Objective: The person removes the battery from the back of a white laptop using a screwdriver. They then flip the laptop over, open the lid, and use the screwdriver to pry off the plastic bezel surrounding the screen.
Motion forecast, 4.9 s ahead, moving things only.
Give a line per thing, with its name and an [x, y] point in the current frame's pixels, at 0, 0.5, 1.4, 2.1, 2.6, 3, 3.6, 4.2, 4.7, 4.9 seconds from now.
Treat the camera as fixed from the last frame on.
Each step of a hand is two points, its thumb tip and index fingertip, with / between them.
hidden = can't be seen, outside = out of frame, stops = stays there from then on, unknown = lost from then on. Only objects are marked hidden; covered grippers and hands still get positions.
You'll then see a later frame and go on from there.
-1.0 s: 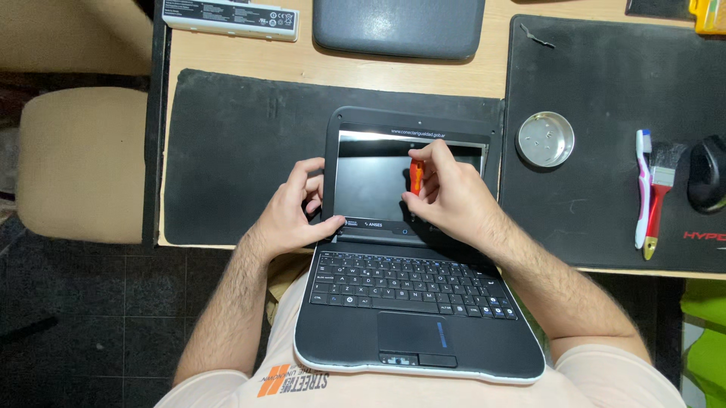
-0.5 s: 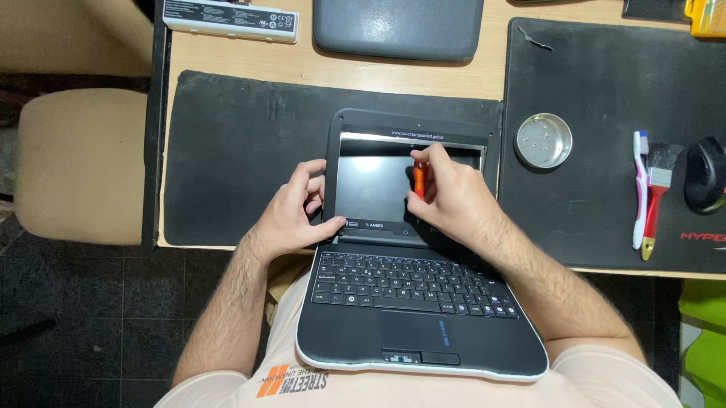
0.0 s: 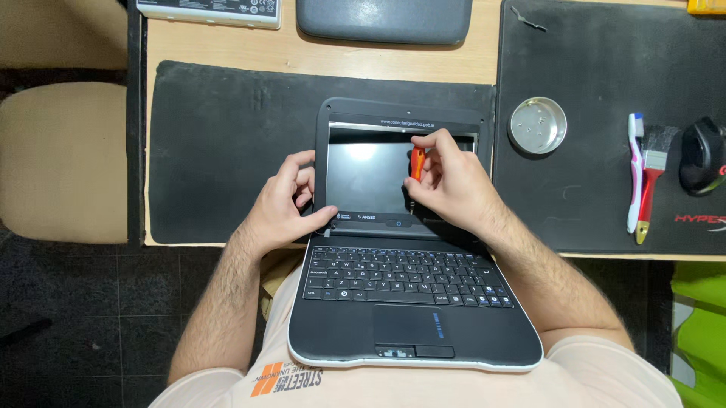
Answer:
orange-handled screwdriver: [416, 170] [441, 165] [494, 167] stops
black plastic screen bezel: [402, 169] [401, 167] [405, 168] [408, 170] [407, 176] [403, 155] [391, 146] [383, 142] [393, 99] [394, 63]
left hand: [328, 211]/[317, 156] [327, 212]/[317, 153] [320, 218]/[318, 173] [315, 227]/[310, 196] [317, 231]/[306, 206] [308, 215]/[308, 189] [303, 202]/[300, 195] [297, 196]/[292, 185] [310, 164]/[296, 134] [306, 140]/[300, 94]
right hand: [415, 182]/[416, 144] [432, 176]/[447, 133] [482, 205]/[481, 199] [477, 234]/[477, 210] [474, 233]/[476, 193] [475, 226]/[481, 179] [473, 203]/[477, 164] [464, 206]/[470, 170] [469, 175]/[488, 135] [472, 139]/[487, 100]

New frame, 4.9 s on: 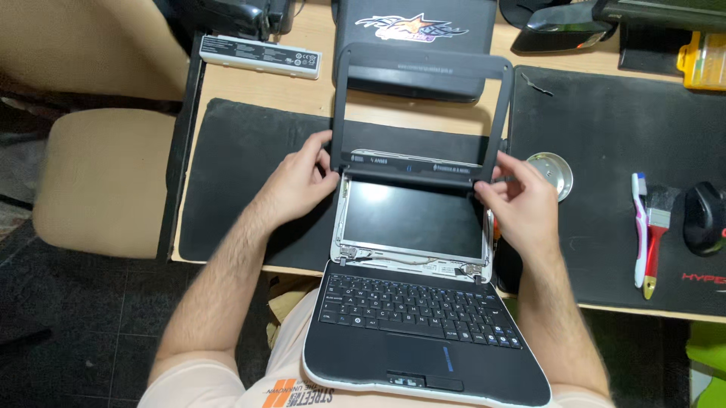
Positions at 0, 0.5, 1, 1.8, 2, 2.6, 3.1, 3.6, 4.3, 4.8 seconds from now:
black plastic screen bezel: [417, 117] [422, 89] [422, 92] [422, 92] [422, 92] [422, 82] [416, 65] [416, 69] [415, 64] [413, 62]
left hand: [332, 176]/[331, 136] [340, 138]/[341, 108] [342, 167]/[340, 148] [343, 168]/[340, 143] [354, 175]/[346, 143] [364, 174]/[347, 132] [369, 174]/[344, 131] [370, 170]/[345, 130] [372, 162]/[347, 128] [350, 130]/[339, 116]
right hand: [484, 187]/[499, 154] [480, 156]/[499, 123] [499, 204]/[502, 188] [472, 210]/[485, 179] [456, 192]/[474, 161] [451, 190]/[467, 156] [440, 188]/[451, 150] [449, 180]/[467, 147] [443, 173]/[467, 138] [445, 160]/[468, 132]

